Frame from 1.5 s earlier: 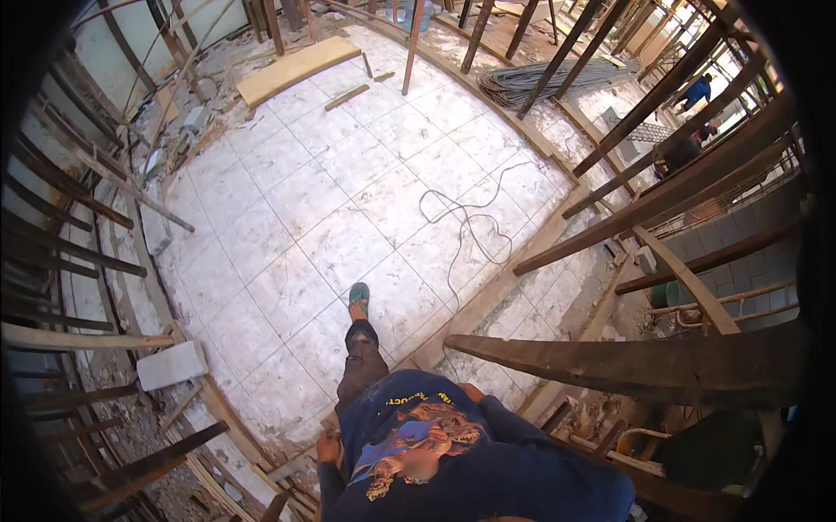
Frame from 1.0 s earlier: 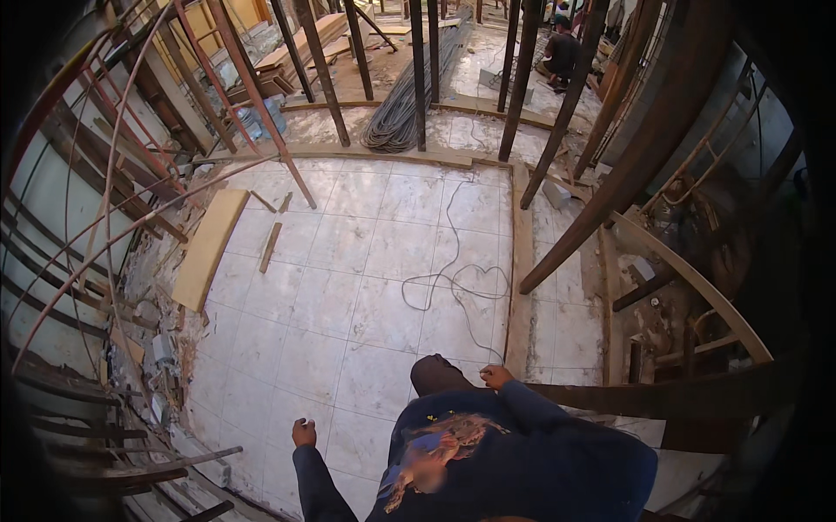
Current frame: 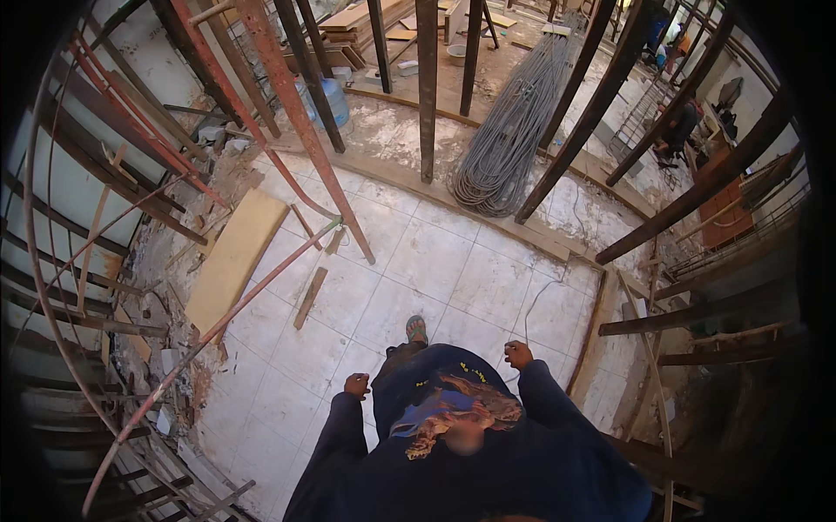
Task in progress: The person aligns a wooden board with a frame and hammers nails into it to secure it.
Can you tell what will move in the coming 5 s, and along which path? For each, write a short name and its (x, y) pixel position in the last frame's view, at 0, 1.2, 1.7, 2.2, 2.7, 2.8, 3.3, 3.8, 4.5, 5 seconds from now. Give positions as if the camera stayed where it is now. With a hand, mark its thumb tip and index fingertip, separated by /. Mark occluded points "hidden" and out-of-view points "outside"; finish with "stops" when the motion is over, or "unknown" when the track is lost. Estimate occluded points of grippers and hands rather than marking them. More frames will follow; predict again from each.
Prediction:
left hand: (369, 374)/(369, 376) (360, 117)/(358, 119) (321, 43)/(325, 44) (365, 5)/(368, 4) (394, 18)/(394, 21) (398, 25)/(396, 29) (410, 21)/(402, 24) (428, 30)/(426, 32) (443, 46)/(442, 46) (440, 45)/(439, 44)
right hand: (505, 347)/(504, 345) (453, 156)/(453, 160) (412, 146)/(411, 149) (434, 97)/(434, 104) (450, 55)/(449, 62) (448, 54)/(448, 60) (463, 43)/(464, 47) (467, 53)/(467, 55) (472, 72)/(473, 72) (470, 70)/(471, 72)

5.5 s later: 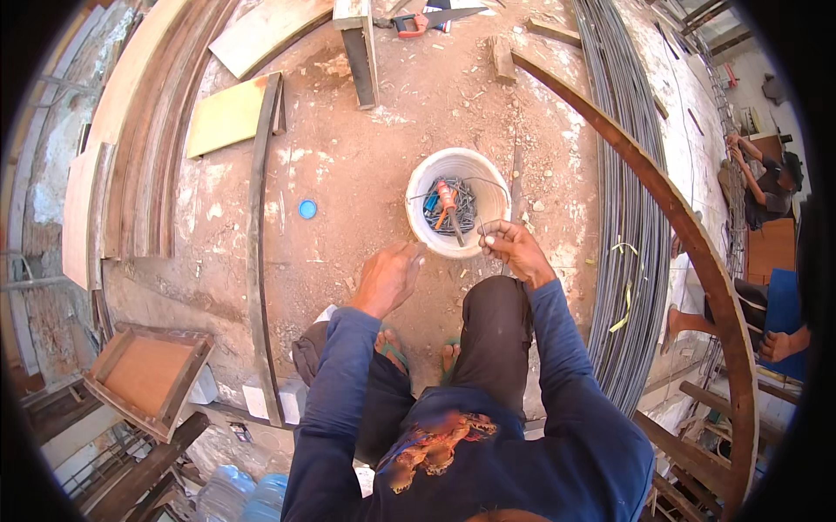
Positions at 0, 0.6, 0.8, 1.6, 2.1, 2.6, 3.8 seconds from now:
long wooden frame with whitish edge board: (355, 37) (355, 37) (355, 37) (355, 37) (392, 4) (383, 12) (355, 18)
small bunch of nails: (489, 235) (338, 453) (237, 455) hidden hidden hidden hidden
left hand: (420, 263)/(419, 243) (315, 434)/(319, 426) (240, 458)/(243, 448) (293, 4)/(291, 18) outside/(357, 5) outside/(327, 4) (356, 11)/(324, 11)
right hand: (488, 239)/(482, 232) (372, 457)/(376, 448) (472, 388)/(474, 380) (482, 61)/(488, 74) (416, 9)/(419, 11) (406, 18)/(407, 18) outside/(462, 5)

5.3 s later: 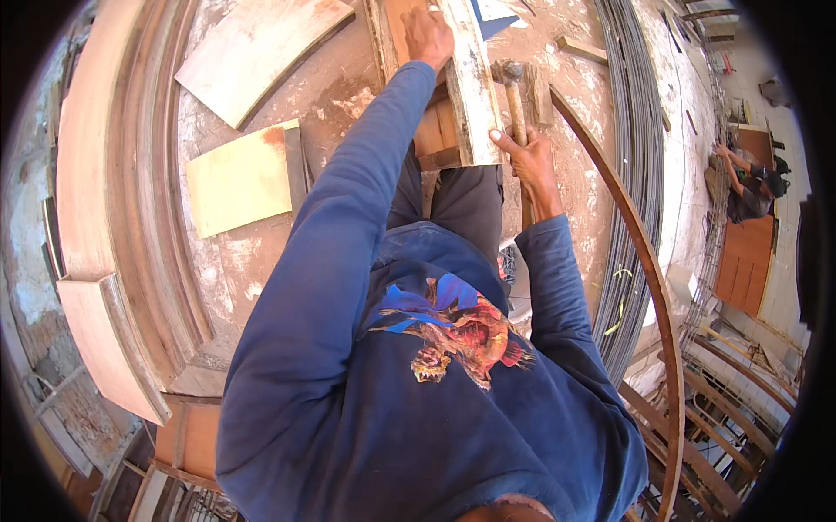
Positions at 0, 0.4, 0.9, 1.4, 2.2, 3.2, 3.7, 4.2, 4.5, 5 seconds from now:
wooden-handled hammer: (517, 111) (507, 103) (524, 91) (449, 88) (424, 102) (405, 111) (402, 118) (480, 72) (461, 75) (452, 68)
long wooden frame with whitish edge board: (444, 65) (443, 39) (435, 51) (420, 58) (410, 58) (429, 113) (432, 116) (406, 41) (392, 12) (417, 58)
left hand: (440, 11)/(415, 7) (416, 141)/(420, 141) (490, 151)/(462, 144) (499, 153)/(460, 155) (458, 159)/(416, 162) (437, 159)/(407, 162) (433, 157)/(404, 155) (423, 164)/(409, 157) (425, 192)/(405, 154) (446, 176)/(437, 152)
right hand: (487, 130)/(498, 131) (486, 125)/(492, 125) (513, 117)/(519, 117) (479, 102)/(488, 96) (456, 95)/(451, 92) (404, 87)/(399, 79) (396, 86)/(397, 68) (453, 117)/(478, 106) (437, 116)/(462, 108) (438, 111)/(453, 107)

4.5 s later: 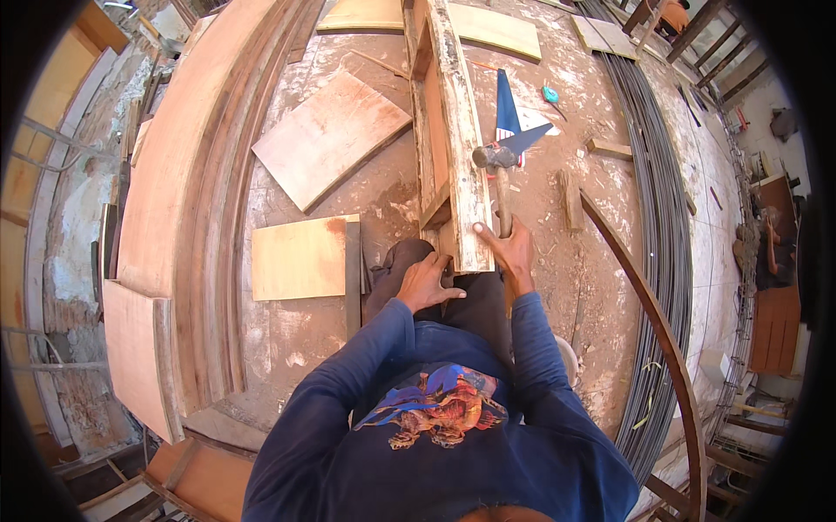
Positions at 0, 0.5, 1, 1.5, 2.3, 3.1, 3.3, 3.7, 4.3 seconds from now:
wooden-handled hammer: (502, 189) (494, 183) (516, 189) (514, 176) (512, 173) (543, 194) (574, 225) (590, 255) (570, 269)
long wooden frame with whitish edge board: (448, 130) (466, 173) (485, 196) (485, 138) (487, 161) (496, 147) (498, 156) (499, 161) (494, 163)
small bunch of nails: hidden hidden hidden hidden (450, 241) (497, 233) (498, 235) (500, 239) hidden
left hand: (466, 291)/(452, 257) (485, 279)/(479, 258) (501, 276)/(498, 247) (495, 272)/(493, 251) (447, 221)/(450, 232) (510, 242)/(514, 235) (507, 242)/(510, 236) (508, 245)/(510, 237) (509, 250)/(508, 241)
right hand: (480, 225)/(502, 219) (481, 221)/(494, 217) (500, 217)/(507, 216) (498, 215)/(502, 209) (496, 214)/(512, 210) (540, 226)/(544, 232) (561, 256)/(559, 251) (578, 289)/(581, 273) (581, 311)/(591, 294)

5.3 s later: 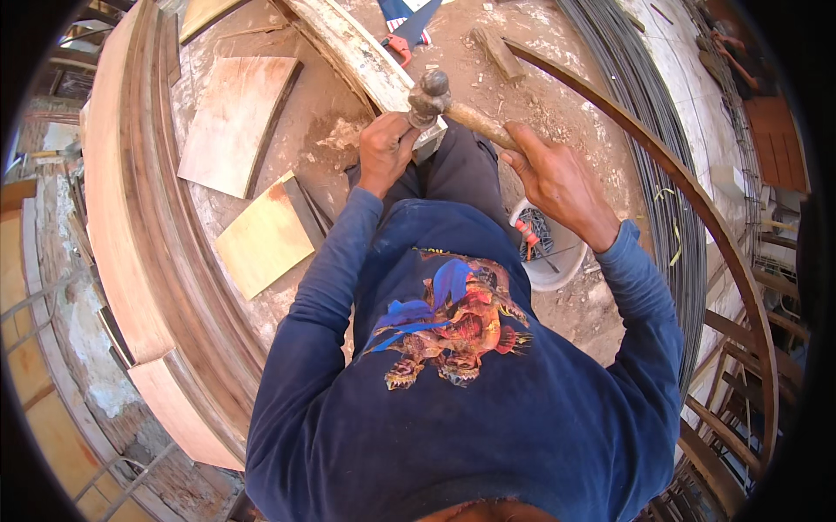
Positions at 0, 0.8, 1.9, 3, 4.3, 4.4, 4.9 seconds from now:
wooden-handled hammer: (470, 119) (508, 120) (481, 159) (487, 113) (501, 129) (484, 143) (486, 67)
long wooden frame with whitish edge board: (359, 59) (357, 58) (360, 60) (363, 65) (374, 73) (370, 71) (365, 67)
left hand: (424, 128)/(420, 123) (437, 160)/(403, 140) (420, 96)/(423, 75) (385, 79)/(373, 86) (405, 79)/(403, 75) (400, 74)/(395, 69) (398, 80)/(386, 80)
right hand: (514, 153)/(518, 125) (513, 165)/(516, 168) (507, 175)/(506, 155) (517, 151)/(520, 133) (519, 164)/(530, 148) (508, 161)/(516, 146) (514, 103)/(525, 93)

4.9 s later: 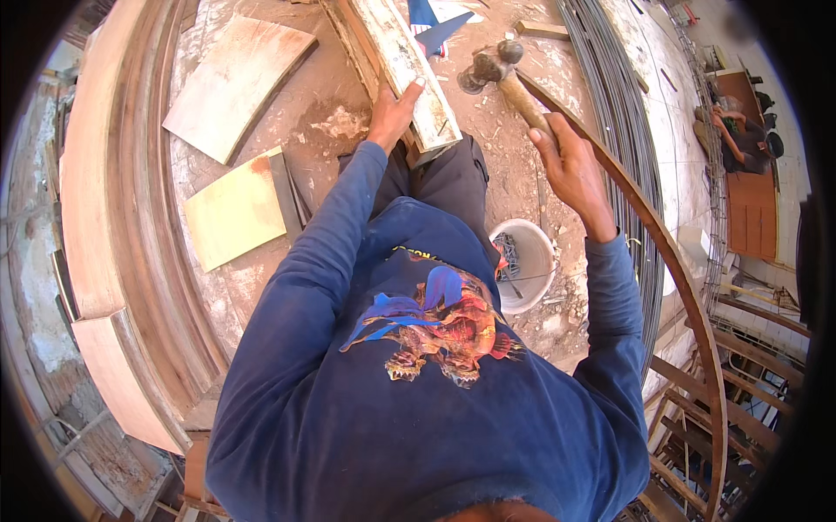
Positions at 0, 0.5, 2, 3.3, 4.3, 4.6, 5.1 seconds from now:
wooden-handled hammer: (519, 95) (502, 123) (505, 117) (565, 110) (606, 131) (563, 120) (605, 119)
left hand: (421, 83)/(406, 80) (421, 84)/(409, 82) (417, 80)/(405, 99) (420, 83)/(414, 98) (421, 84)/(413, 98) (420, 82)/(413, 95) (421, 85)/(412, 104)
right hand: (536, 135)/(545, 128) (522, 155)/(531, 144) (532, 142)/(541, 128) (562, 154)/(572, 151) (556, 170)/(570, 164) (552, 169)/(565, 160) (550, 168)/(564, 166)

